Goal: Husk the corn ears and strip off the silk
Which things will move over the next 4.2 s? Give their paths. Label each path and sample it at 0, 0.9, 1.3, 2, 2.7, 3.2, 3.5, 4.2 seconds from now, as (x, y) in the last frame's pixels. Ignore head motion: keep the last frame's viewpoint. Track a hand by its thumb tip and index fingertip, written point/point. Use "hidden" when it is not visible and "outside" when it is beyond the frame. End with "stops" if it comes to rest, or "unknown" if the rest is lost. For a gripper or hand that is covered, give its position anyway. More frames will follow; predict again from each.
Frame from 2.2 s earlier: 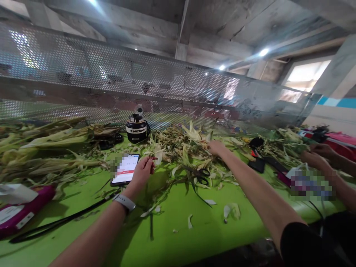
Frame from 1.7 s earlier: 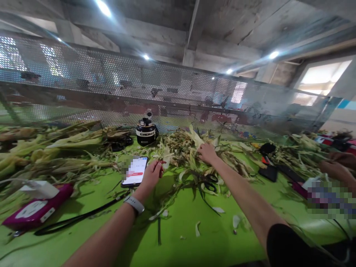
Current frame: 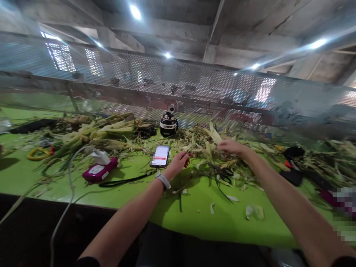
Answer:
thin green corn husk strip: (195, 153) (196, 157) (204, 156) (208, 165) (207, 160) (203, 161) (202, 160) (199, 166)
left hand: (191, 154)/(190, 158) (191, 155)/(190, 158) (193, 154)/(193, 157) (209, 172)/(207, 176) (209, 167)/(210, 173) (203, 164)/(203, 167) (199, 161)/(199, 161) (198, 165)/(199, 167)
right hand: (215, 148)/(219, 151) (220, 144)/(217, 153) (217, 156)/(219, 163) (219, 152)/(217, 151) (203, 142)/(200, 143) unknown

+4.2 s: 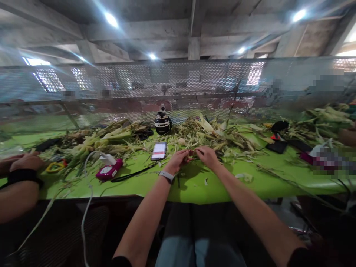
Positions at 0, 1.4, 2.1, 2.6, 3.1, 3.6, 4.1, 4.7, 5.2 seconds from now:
thin green corn husk strip: (192, 151) (189, 145) (197, 145) (189, 149) (195, 153) (188, 151) (188, 147) (186, 146) (198, 150)
left hand: (191, 151)/(192, 151) (184, 144)/(184, 148) (198, 158)/(198, 163) (183, 143)/(182, 146) (182, 143)/(178, 148) (183, 145)/(180, 148) (187, 146)/(183, 150) (179, 148)/(181, 151) (194, 152)/(195, 156)
right hand: (196, 151)/(193, 151) (201, 145)/(203, 149) (197, 134)/(198, 137) (191, 152)/(198, 153) (200, 141)/(196, 145) (210, 137)/(212, 132) (189, 148)/(191, 152) (190, 146)/(190, 150) (192, 142)/(193, 145)

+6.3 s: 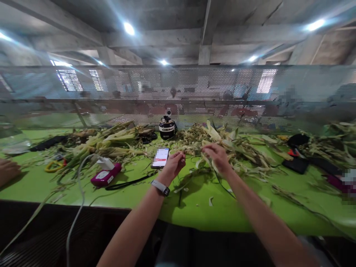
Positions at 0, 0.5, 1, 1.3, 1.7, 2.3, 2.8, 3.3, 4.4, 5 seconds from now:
thin green corn husk strip: (196, 162) (189, 158) (188, 157) (187, 157) (188, 157) (188, 159) (188, 161) (192, 160) (200, 163) (198, 162)
left hand: (187, 152)/(183, 155) (190, 153)/(188, 158) (186, 151)/(186, 155) (188, 153)/(187, 156) (188, 153)/(187, 155) (186, 155)/(186, 158) (186, 159)/(183, 149) (191, 161)/(193, 158) (197, 163)/(197, 163) (194, 164)/(194, 164)
right hand: (204, 150)/(202, 148) (191, 159)/(196, 166) (190, 159)/(191, 155) (190, 160)/(188, 158) (189, 154)/(192, 157) (189, 158)/(194, 165) (188, 159)/(194, 166) (191, 154)/(198, 162) (199, 149)/(203, 156) (197, 151)/(198, 152)

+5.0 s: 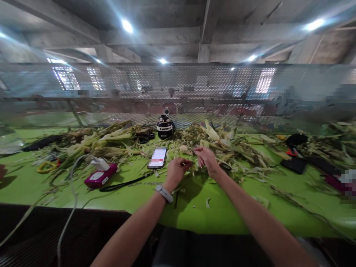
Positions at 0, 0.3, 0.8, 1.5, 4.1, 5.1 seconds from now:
thin green corn husk strip: (195, 162) (197, 160) (200, 163) (196, 168) (193, 170) (194, 170)
left hand: (192, 164)/(191, 165) (192, 165)/(194, 166) (197, 170)/(199, 171) (198, 172)/(198, 173) unknown
right hand: (195, 151)/(196, 152) (199, 149)/(198, 150) (199, 149)/(198, 152) (194, 157)/(195, 156) (195, 169)/(190, 167) (195, 169)/(194, 168)

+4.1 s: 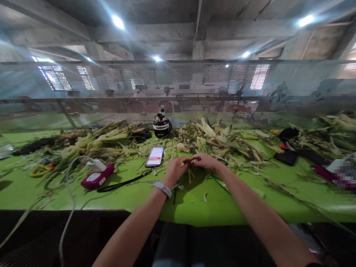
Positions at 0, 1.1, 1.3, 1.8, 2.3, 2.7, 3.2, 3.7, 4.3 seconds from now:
thin green corn husk strip: (190, 166) (191, 166) (191, 166) (192, 167) (193, 160) (189, 158) stops
right hand: (192, 165)/(188, 164) (192, 166)/(192, 165) (192, 165)/(194, 164) (192, 164)/(194, 164) (203, 162)/(204, 162) (195, 151)/(198, 153) (191, 155)/(196, 157) (191, 158)/(195, 160) (189, 155)/(194, 158)

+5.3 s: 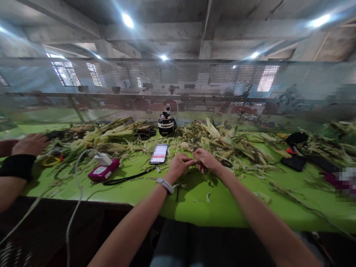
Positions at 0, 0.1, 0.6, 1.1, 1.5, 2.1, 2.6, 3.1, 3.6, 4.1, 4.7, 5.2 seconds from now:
left hand: (198, 161)/(194, 165) (198, 162)/(195, 164) (192, 158)/(191, 159) (180, 151)/(180, 151) (187, 155)/(184, 157) (192, 155)/(187, 161) (195, 157)/(189, 161) (196, 160)/(188, 165) (192, 156)/(186, 164) (193, 165)/(191, 169) (190, 152)/(188, 157) (188, 154)/(185, 159)
right hand: (191, 153)/(195, 156) (190, 155)/(195, 157) (191, 155)/(195, 156) (200, 152)/(204, 154) (197, 152)/(202, 155) (198, 150)/(202, 153) (200, 148)/(202, 151) (200, 148)/(202, 151) (199, 148)/(202, 151) (198, 149)/(201, 152) stops

